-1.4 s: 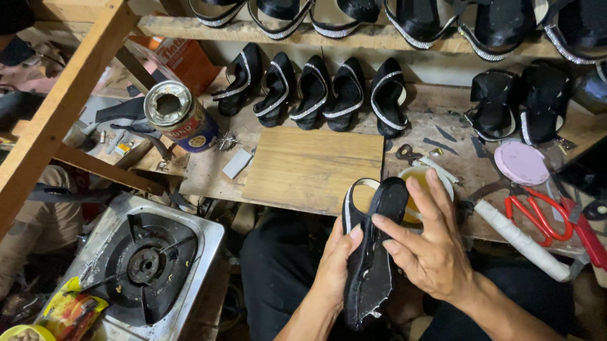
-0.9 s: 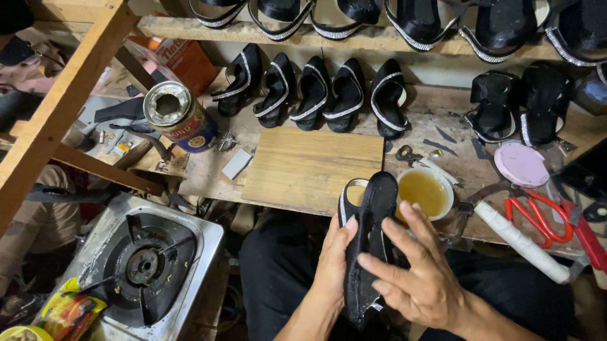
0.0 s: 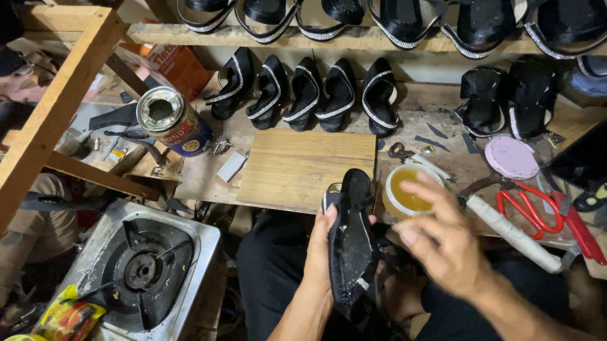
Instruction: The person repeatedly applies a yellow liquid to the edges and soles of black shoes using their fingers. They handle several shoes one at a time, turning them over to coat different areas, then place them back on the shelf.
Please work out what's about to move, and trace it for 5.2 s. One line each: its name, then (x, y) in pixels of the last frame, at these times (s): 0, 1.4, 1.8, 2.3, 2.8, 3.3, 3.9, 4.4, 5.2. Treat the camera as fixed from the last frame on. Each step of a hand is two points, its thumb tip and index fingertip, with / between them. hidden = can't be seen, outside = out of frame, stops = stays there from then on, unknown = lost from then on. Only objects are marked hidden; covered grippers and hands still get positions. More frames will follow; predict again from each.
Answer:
black slingback shoe with rhinestone strap: (351, 244) (341, 243) (345, 241) (363, 229) (358, 232) (363, 231) (367, 230) (354, 249) (356, 248)
left hand: (329, 208)/(347, 199) (321, 201)/(351, 206) (322, 195)/(355, 203) (339, 185)/(373, 196) (335, 189)/(365, 197) (344, 195)/(359, 191) (352, 210)/(353, 185) (330, 225)/(352, 203) (337, 224)/(357, 201)
right hand: (409, 236)/(400, 230) (383, 240)/(381, 218) (414, 217)/(421, 205) (398, 299)/(383, 262) (371, 309)/(354, 287) (371, 307)/(358, 286) (381, 262)/(368, 242) (409, 212)/(419, 186) (389, 273)/(363, 250)

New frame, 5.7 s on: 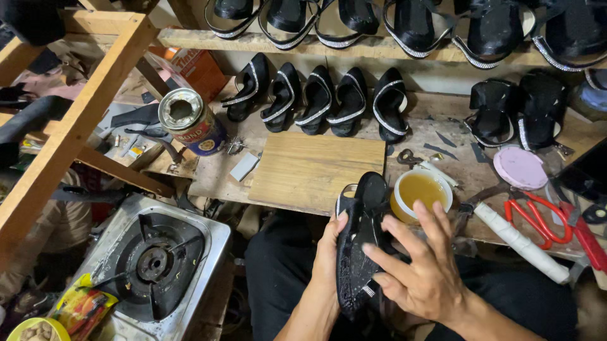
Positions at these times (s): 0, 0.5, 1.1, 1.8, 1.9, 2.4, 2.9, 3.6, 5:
black slingback shoe with rhinestone strap: (360, 246) (364, 256) (365, 261) (413, 138) (447, 116) (455, 92) (456, 91) (464, 88) (452, 95)
left hand: (344, 214)/(368, 213) (348, 235)/(365, 208) (347, 248)/(369, 226) (314, 179)/(335, 184) (321, 168)/(334, 173) (333, 160)/(333, 165) stops
right hand: (377, 278)/(367, 249) (387, 253)/(379, 225) (423, 226)/(412, 205) (476, 180)/(476, 140) (480, 164)/(492, 126) (459, 95)/(479, 72) (456, 98)/(476, 77) (464, 95)/(487, 69) (389, 113)/(387, 71)

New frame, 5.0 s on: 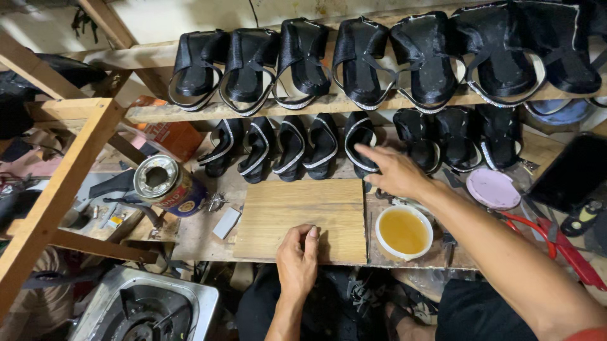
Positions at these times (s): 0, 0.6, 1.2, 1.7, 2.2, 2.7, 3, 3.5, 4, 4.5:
black slingback shoe with rhinestone strap: (360, 142) (318, 254) (358, 302) (334, 310) (345, 318) (361, 320) (358, 320) (364, 325) (345, 319) (357, 322)
left hand: (313, 230)/(312, 228) (278, 237)/(293, 223) (361, 315)/(327, 264) (332, 296)/(310, 262) (320, 289)/(347, 269) (336, 294)/(351, 269) (336, 295)/(347, 266) (344, 301)/(359, 273) (322, 293)/(335, 264) (333, 289)/(364, 289)
right hand: (360, 174)/(351, 138) (330, 323)/(314, 309) (360, 273)/(357, 230) (393, 258)/(398, 232) (409, 265)/(420, 258) outside/(357, 312) outside/(361, 333) outside/(366, 319) (396, 274)/(404, 242) (395, 339)/(377, 308)

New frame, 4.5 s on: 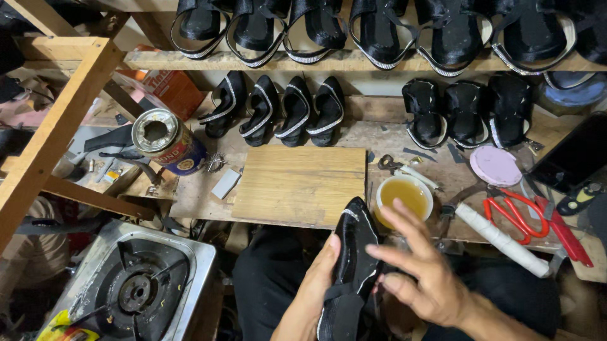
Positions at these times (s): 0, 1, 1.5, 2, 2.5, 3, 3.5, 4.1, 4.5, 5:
black slingback shoe with rhinestone strap: (352, 270) (360, 284) (342, 263) (339, 256) (365, 267) (366, 273) (370, 278) (364, 279) (366, 280) (326, 253)
left hand: (333, 236)/(362, 239) (345, 257)/(371, 242) (316, 246)/(337, 228) (313, 233)/(337, 215) (341, 253)/(368, 224) (346, 266)/(372, 230) (348, 274)/(377, 234) (339, 273)/(371, 237) (343, 270)/(372, 240) (285, 237)/(318, 214)
right hand: (389, 278)/(373, 253) (381, 280)/(366, 263) (388, 229)/(388, 209) (404, 213)/(407, 220) (373, 255)/(365, 208) (383, 247)/(371, 221) (396, 246)/(379, 219) (376, 265)/(364, 237) (375, 268)/(363, 243) (382, 284)/(368, 241)

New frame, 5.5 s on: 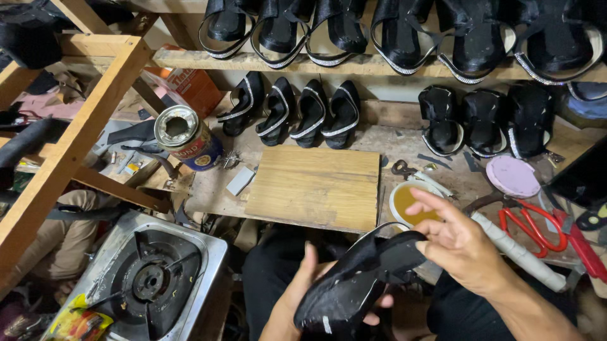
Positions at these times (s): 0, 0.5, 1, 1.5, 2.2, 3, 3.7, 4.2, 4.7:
black slingback shoe with rhinestone strap: (358, 280) (344, 274) (357, 275) (360, 280) (353, 280) (354, 259) (355, 264) (350, 262) (343, 260)
left hand: (306, 244)/(373, 260) (323, 243)/(360, 250) (340, 244)/(366, 246) (348, 253)/(365, 251) (335, 250)/(359, 245) (334, 236)/(358, 227) (339, 241)/(356, 230) (328, 234)/(355, 231) (315, 232)/(344, 226)
right hand: (421, 249)/(414, 195) (404, 232)/(414, 205) (386, 276)/(376, 244) (382, 276)/(368, 252) (392, 242)/(383, 223) (386, 275)/(374, 250) (363, 292)/(349, 263) (380, 270)/(369, 250) (411, 227)/(421, 220)

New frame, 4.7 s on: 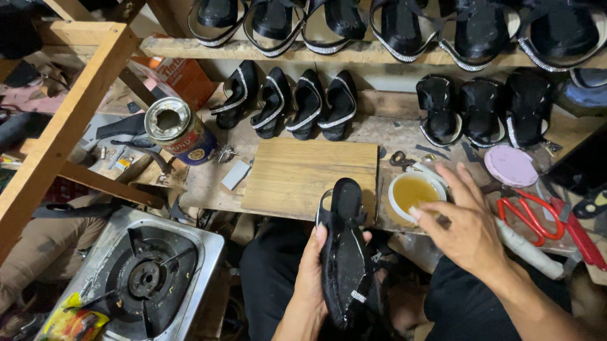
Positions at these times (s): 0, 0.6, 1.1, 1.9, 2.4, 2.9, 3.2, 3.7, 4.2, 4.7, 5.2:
black slingback shoe with rhinestone strap: (347, 254) (361, 250) (355, 250) (348, 251) (351, 245) (348, 250) (350, 252) (351, 252) (349, 254) (336, 258) (359, 271)
left hand: (319, 225)/(347, 220) (344, 226)/(359, 207) (336, 221)/(363, 223) (322, 212)/(357, 217) (332, 214)/(354, 207) (330, 214)/(359, 220) (332, 215)/(362, 223) (333, 220)/(352, 214) (334, 233)/(347, 209) (315, 232)/(335, 219) (342, 250)/(361, 234)
right hand: (415, 219)/(425, 212) (372, 277)/(355, 238) (363, 302)/(348, 281) (417, 230)/(416, 233) (358, 295)/(340, 265) (357, 313)/(340, 291) (356, 322)/(341, 302) (356, 328)/(341, 312) (362, 279)/(352, 259) (403, 219)/(411, 205) (377, 249)/(370, 214)

